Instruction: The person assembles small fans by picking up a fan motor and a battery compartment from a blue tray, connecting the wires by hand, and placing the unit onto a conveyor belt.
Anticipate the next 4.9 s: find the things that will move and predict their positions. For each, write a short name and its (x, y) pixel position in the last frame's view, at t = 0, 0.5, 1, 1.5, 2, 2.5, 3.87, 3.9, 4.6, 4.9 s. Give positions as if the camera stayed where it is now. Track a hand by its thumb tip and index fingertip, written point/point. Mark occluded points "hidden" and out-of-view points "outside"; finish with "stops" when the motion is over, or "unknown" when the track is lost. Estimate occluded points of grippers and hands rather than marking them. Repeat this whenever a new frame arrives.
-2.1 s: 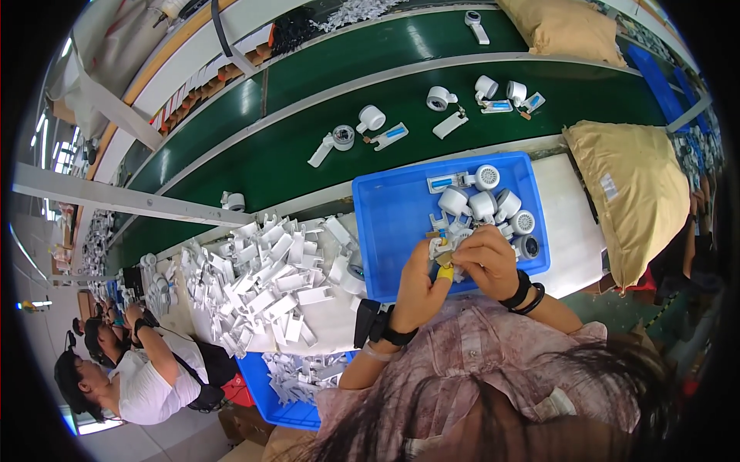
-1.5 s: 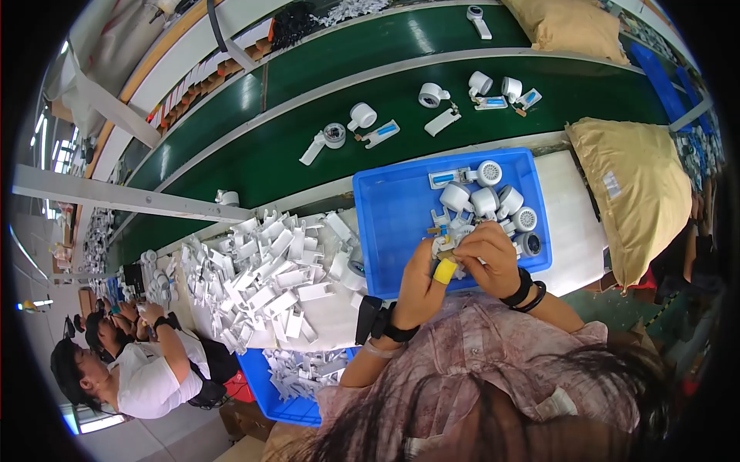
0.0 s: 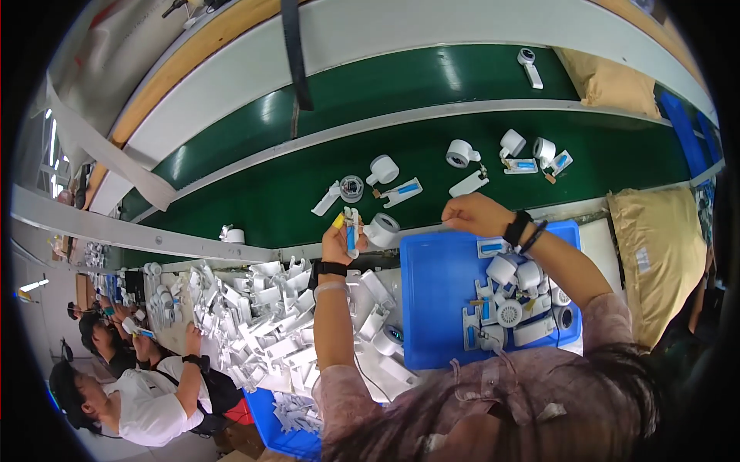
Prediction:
white mini fan with battery handle: (365, 230) (328, 187) (279, 214) stops
white mini fan with battery handle: (391, 180) (390, 174) (394, 176) (441, 227) (536, 352) (556, 381) (563, 362) stops
left hand: (337, 215)/(357, 218) (315, 195)/(297, 192) (392, 191)/(395, 184) (437, 213)/(448, 209) (496, 313)/(506, 300) (515, 338)/(523, 325) (520, 347)/(527, 322) (521, 347)/(528, 322) (535, 352)/(537, 326) (533, 344)/(534, 323)
right hand: (451, 225)/(451, 221) (411, 192)/(407, 175) (403, 208)/(415, 199) (452, 230)/(438, 207) (535, 342)/(534, 338) (522, 366)/(505, 356) (544, 339)/(549, 340) stops

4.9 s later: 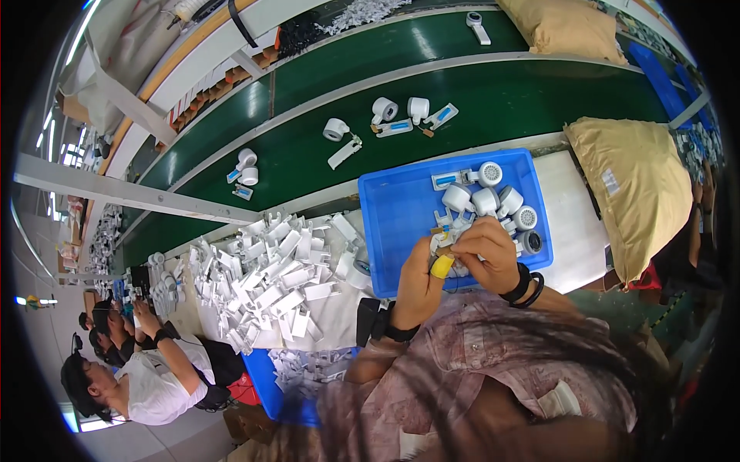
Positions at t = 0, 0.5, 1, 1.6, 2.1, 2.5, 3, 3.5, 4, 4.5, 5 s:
white mini fan with battery handle: (447, 251) (443, 225) (493, 117) (479, 97) (454, 119) stops
white mini fan with battery handle: (339, 140) (339, 140) (331, 140) (334, 154) (457, 222) (474, 242) (477, 240) (481, 243) (490, 247) stops
left hand: (445, 259)/(444, 240) (434, 233)/(434, 221) (342, 171)/(329, 153) (325, 153)/(327, 151) (426, 242)/(433, 232) (438, 239)/(432, 215) (448, 236)/(453, 225) (459, 257)/(459, 226) (469, 260)/(474, 237) (479, 262)/(474, 239) (477, 253)/(475, 252)
right hand: (458, 254)/(457, 248) (451, 229)/(452, 227) (496, 106)/(497, 106) (483, 114)/(483, 105) (446, 235)/(434, 224) (471, 258)/(461, 253) (476, 247)/(483, 242) (483, 252)/(485, 246) stops

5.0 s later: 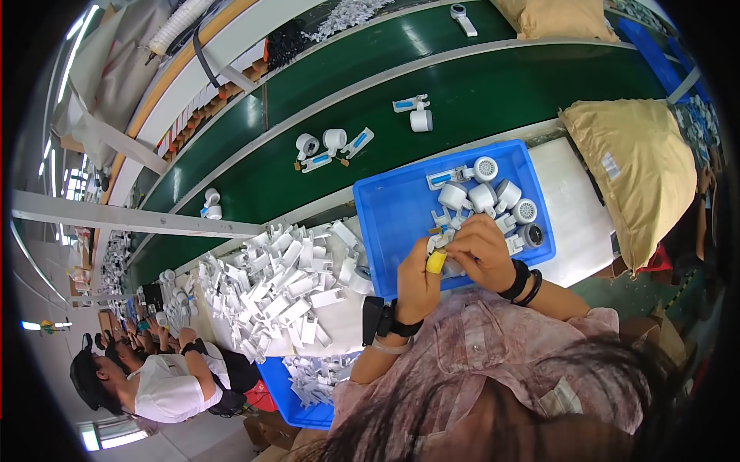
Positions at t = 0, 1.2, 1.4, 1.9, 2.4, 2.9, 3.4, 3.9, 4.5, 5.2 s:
white mini fan with battery handle: (446, 247) (468, 116) (463, 122) stops
white mini fan with battery handle: (311, 151) (300, 169) (300, 173) (303, 187) (425, 240) (461, 252) (459, 251) (466, 247) stops
left hand: (439, 251)/(441, 249) (305, 176)/(297, 185) (303, 188)/(296, 195) (295, 185)/(301, 186) (403, 254)/(412, 227) (420, 244)/(419, 202) (441, 236)/(444, 220) (454, 260)/(455, 231) (460, 261)/(461, 234) (462, 262)/(462, 236)
right hand: (452, 253)/(451, 246) (475, 124)/(476, 118) (476, 136)/(476, 131) (468, 176)/(468, 173) (432, 236)/(417, 211) (466, 255)/(461, 260) (476, 236)/(480, 228) (475, 248)/(475, 243) stops

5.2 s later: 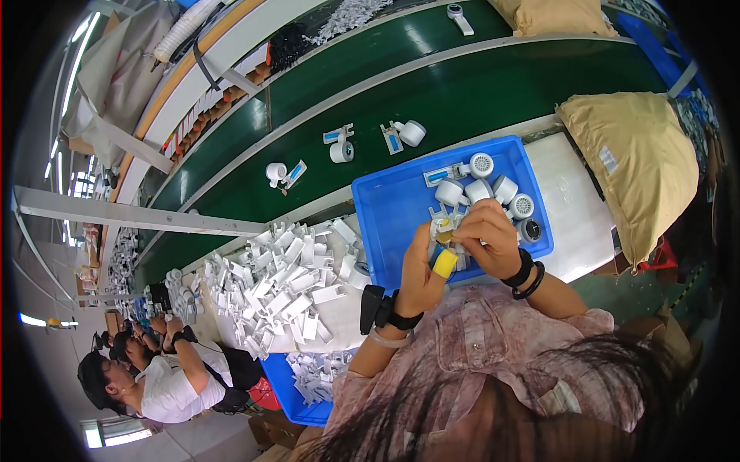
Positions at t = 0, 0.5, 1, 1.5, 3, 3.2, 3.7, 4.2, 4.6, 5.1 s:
white mini fan with battery handle: (447, 240) (441, 237) (419, 197) (478, 112) (456, 125) stops
white mini fan with battery handle: (283, 174) (283, 174) (283, 174) (274, 180) (438, 251) (448, 256) (443, 262) (452, 259) stops
left hand: (446, 253)/(446, 226) (442, 243)/(445, 228) (398, 221)/(395, 203) (294, 186)/(289, 178) (410, 254)/(418, 227) (441, 261)/(444, 234) (426, 240)/(438, 230) (445, 261)/(447, 234) (451, 269)/(452, 239) (451, 268)/(451, 239)
right hand: (459, 240)/(458, 233) (457, 242)/(456, 237) (452, 194)/(452, 191) (488, 100)/(489, 100) (457, 243)/(456, 234) (462, 242)/(459, 232) (468, 240)/(466, 233) (468, 251)/(466, 249) stops

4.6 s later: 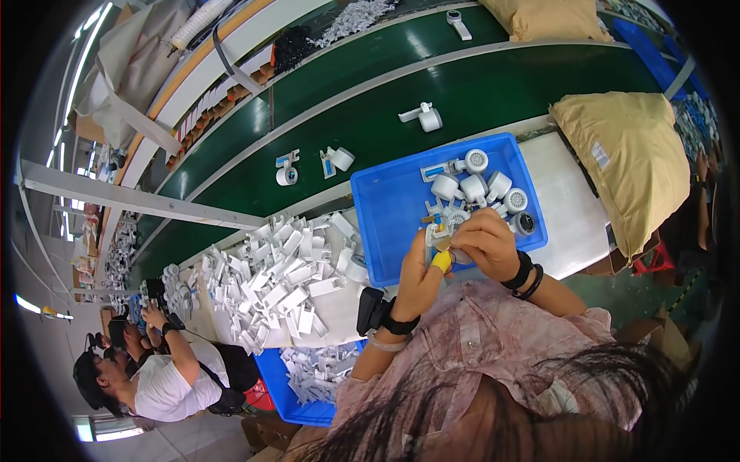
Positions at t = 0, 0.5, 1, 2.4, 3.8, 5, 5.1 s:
white mini fan with battery handle: (287, 169) (287, 169) (287, 169) (268, 185) (288, 180) (448, 257) (454, 259)
white mini fan with battery handle: (445, 241) (445, 243) (446, 245) (486, 118) (410, 126) stops
left hand: (442, 258)/(443, 229) (442, 258)/(442, 229) (443, 251)/(440, 235) (266, 198)/(253, 196) (285, 193)/(278, 186) (426, 255)/(425, 225) (431, 260)/(433, 231)
right hand: (457, 245)/(458, 240) (458, 244)/(458, 240) (457, 244)/(455, 241) (477, 99)/(479, 101) (467, 136)/(465, 134) (460, 262)/(446, 242) (464, 267)/(452, 248)

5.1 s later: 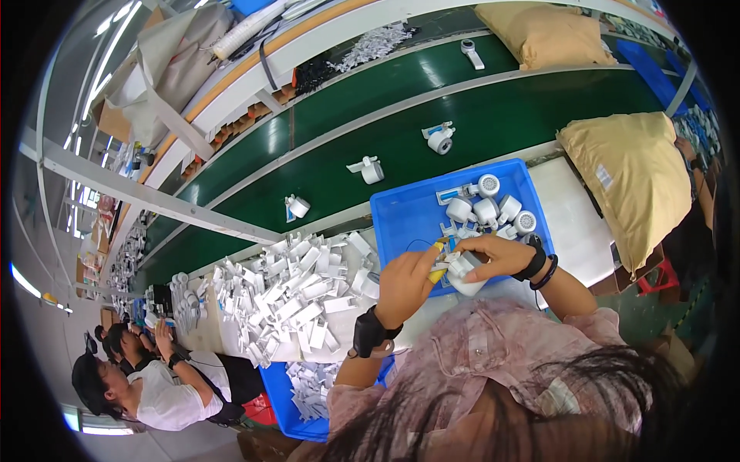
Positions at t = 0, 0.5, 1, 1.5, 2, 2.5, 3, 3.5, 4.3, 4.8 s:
white mini fan with battery handle: (459, 270) (469, 281) (465, 283) (465, 280) (464, 271) (469, 180) (450, 125) stops
white mini fan with battery handle: (365, 284) (365, 284) (365, 284) (365, 284) (365, 284) (365, 284) (365, 284) (365, 284) (362, 310) (398, 321)
left hand: (435, 276)/(437, 247) (439, 281)/(444, 264) (429, 284)/(440, 268) (428, 283)/(438, 268) (427, 280)/(439, 261) (377, 276)/(360, 260) (369, 300)/(354, 293) (391, 329)/(390, 311) (375, 311)/(371, 307) (350, 322)/(375, 322)
right hand: (467, 282)/(455, 264) (468, 304)/(459, 268) unknown

